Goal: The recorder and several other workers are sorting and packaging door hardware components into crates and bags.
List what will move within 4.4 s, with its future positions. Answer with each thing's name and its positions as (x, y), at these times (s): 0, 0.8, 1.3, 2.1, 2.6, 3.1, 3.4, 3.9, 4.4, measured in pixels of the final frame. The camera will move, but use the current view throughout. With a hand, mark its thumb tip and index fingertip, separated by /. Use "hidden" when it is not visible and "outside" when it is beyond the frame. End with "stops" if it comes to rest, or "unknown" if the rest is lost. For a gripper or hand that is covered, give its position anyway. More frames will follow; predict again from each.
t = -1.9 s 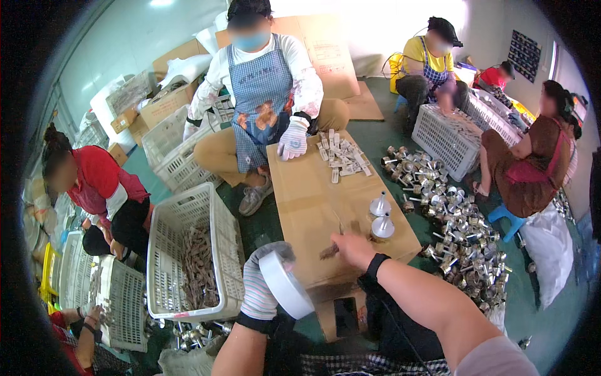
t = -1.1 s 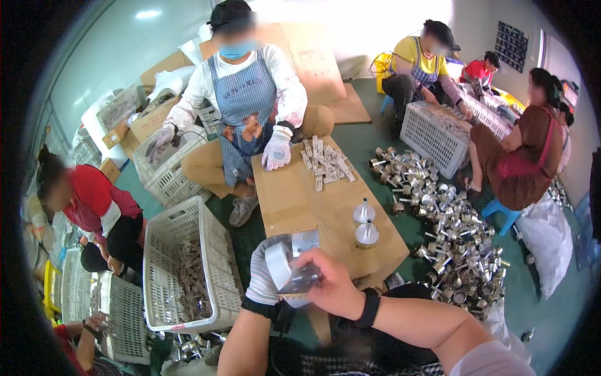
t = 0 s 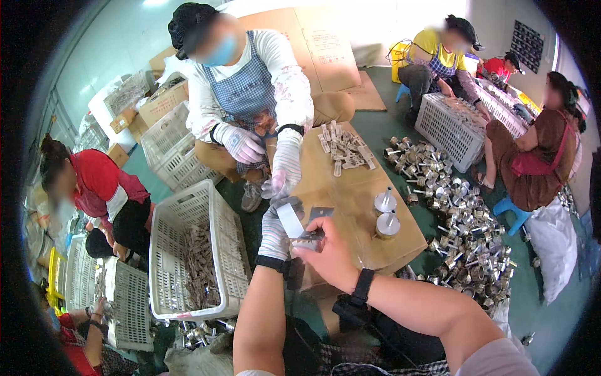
white tape roll: (293, 224) (289, 252) (306, 306) (313, 303) (317, 302) (319, 304) (321, 308) stops
serrated metal tape cutter: (315, 232) (308, 284) (329, 335) (338, 317) (339, 317) (339, 317) (342, 321) (342, 323) (356, 294)
left hand: (283, 205)/(289, 203) (308, 241)/(306, 238) (302, 276)/(310, 274) (300, 271)/(310, 278) (318, 295)/(314, 280) (310, 286)/(319, 286) (312, 287)/(320, 286) (315, 291)/(324, 288) (320, 296)/(320, 287)
right hand: (298, 251)/(310, 234) (300, 303)/(309, 291) (315, 347)/(326, 340) (320, 334)/(334, 325) (321, 332)/(334, 324) (321, 334)/(335, 324) (323, 339)/(337, 329) (325, 341)/(339, 331) (353, 309)/(353, 293)

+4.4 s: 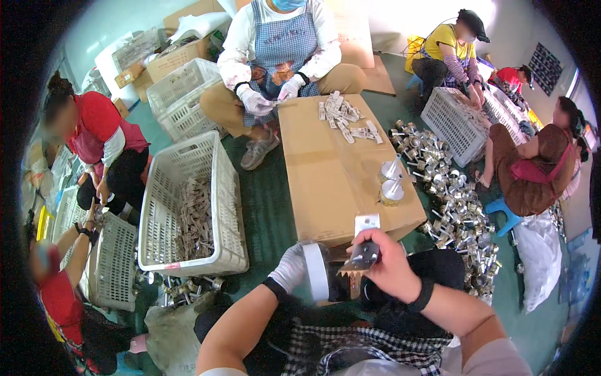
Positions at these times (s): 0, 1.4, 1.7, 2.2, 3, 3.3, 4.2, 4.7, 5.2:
white tape roll: (317, 273) (336, 269) (321, 275) (309, 279) (294, 270) (296, 274) (299, 278) (316, 275) (316, 283)
serrated metal tape cutter: (362, 249) (372, 218) (358, 220) (358, 224) (347, 222) (347, 221) (351, 220) (351, 234) (327, 252)
left hand: (318, 256)/(318, 247) (343, 255)/(346, 246) (324, 260)/(328, 253) (303, 254)/(313, 255) (279, 251)/(292, 260) (280, 251)/(296, 261) (294, 253)/(302, 254) (317, 258)/(320, 252) (310, 254)/(321, 253)
right hand: (357, 266)/(360, 247) (388, 230)/(380, 221) (371, 234)/(364, 225) (362, 237)/(357, 227) (350, 237)/(348, 227) (352, 237)/(349, 227) (354, 230)/(352, 228) (337, 254)/(338, 238) (317, 285)/(322, 251)

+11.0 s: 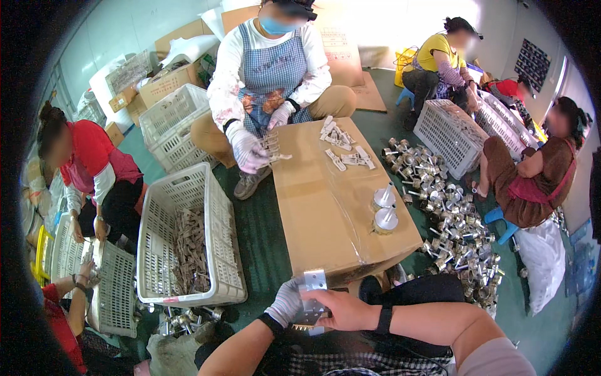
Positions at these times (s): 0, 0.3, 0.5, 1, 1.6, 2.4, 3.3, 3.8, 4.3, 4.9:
white tape roll: (312, 310) (312, 310) (313, 309) (313, 309) (313, 309) (313, 307) (315, 307) (323, 302) (338, 294) (338, 288)
left hand: (302, 283)/(314, 285) (311, 292)/(316, 283) (307, 286)/(317, 281) (306, 282)/(318, 281) (311, 283)/(319, 279) (311, 287)/(315, 277) (314, 290)/(317, 280) (318, 275)/(327, 273) (332, 262)/(341, 262) (342, 268)/(342, 261)
right hand: (316, 326)/(307, 299) (316, 324)/(307, 298) (317, 325)/(307, 298) (317, 325)/(308, 299) (318, 325)/(308, 300) (317, 322)/(307, 299) (320, 322)/(308, 299) (331, 319)/(318, 298) unknown

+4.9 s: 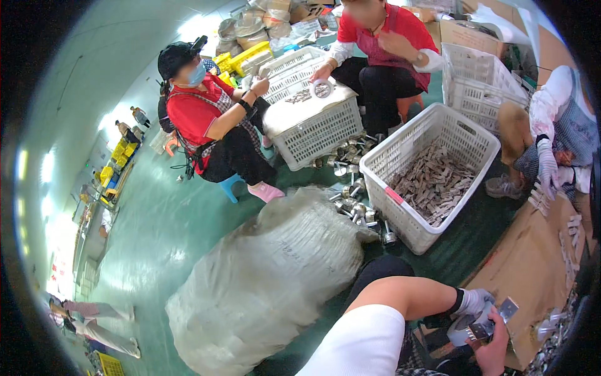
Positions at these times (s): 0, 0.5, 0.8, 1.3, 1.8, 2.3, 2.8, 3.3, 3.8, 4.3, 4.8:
white tape roll: (468, 325) (469, 327) (471, 325) (466, 328) (455, 327) (453, 321) (449, 310) (448, 300) (457, 313) (460, 328) (468, 340)
serrated metal tape cutter: hidden hidden hidden hidden (482, 322) (479, 317) (517, 302) (516, 303) (428, 365) hidden hidden
left hand: (488, 318)/(493, 314) (488, 323)/(494, 318) (489, 319)/(497, 314) (484, 323)/(492, 318) (474, 311)/(479, 313) (469, 313)/(476, 309) (460, 306)/(466, 303) (468, 287)/(469, 291) (472, 303)/(474, 304) (479, 311)/(484, 314) (485, 334)/(494, 333)

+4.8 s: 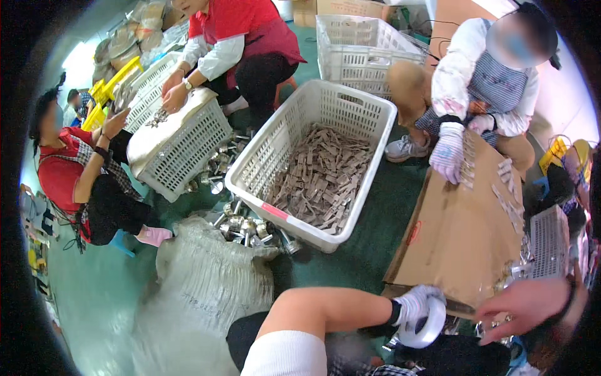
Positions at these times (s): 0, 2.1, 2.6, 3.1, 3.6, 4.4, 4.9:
white tape roll: (423, 322) (440, 333) (425, 332) (425, 330) (435, 334) stops
handful of flat metal hinge pieces: hidden (310, 180) (503, 156) (501, 186) stops
handful of flat metal hinge pieces: hidden hidden hidden hidden hidden (313, 234) (305, 224)
left hand: (438, 311)/(448, 306) (452, 321)/(458, 320) (435, 316)/(439, 315) (431, 320)/(441, 318) (445, 320)/(455, 319) (446, 310)/(453, 308) (447, 312)/(451, 313)
right hand: (485, 351)/(479, 332) (323, 198)/(323, 194) (499, 174)/(497, 162) (515, 188)/(516, 169) (302, 192)/(299, 169) (322, 248)/(315, 223) (321, 238)/(324, 226)

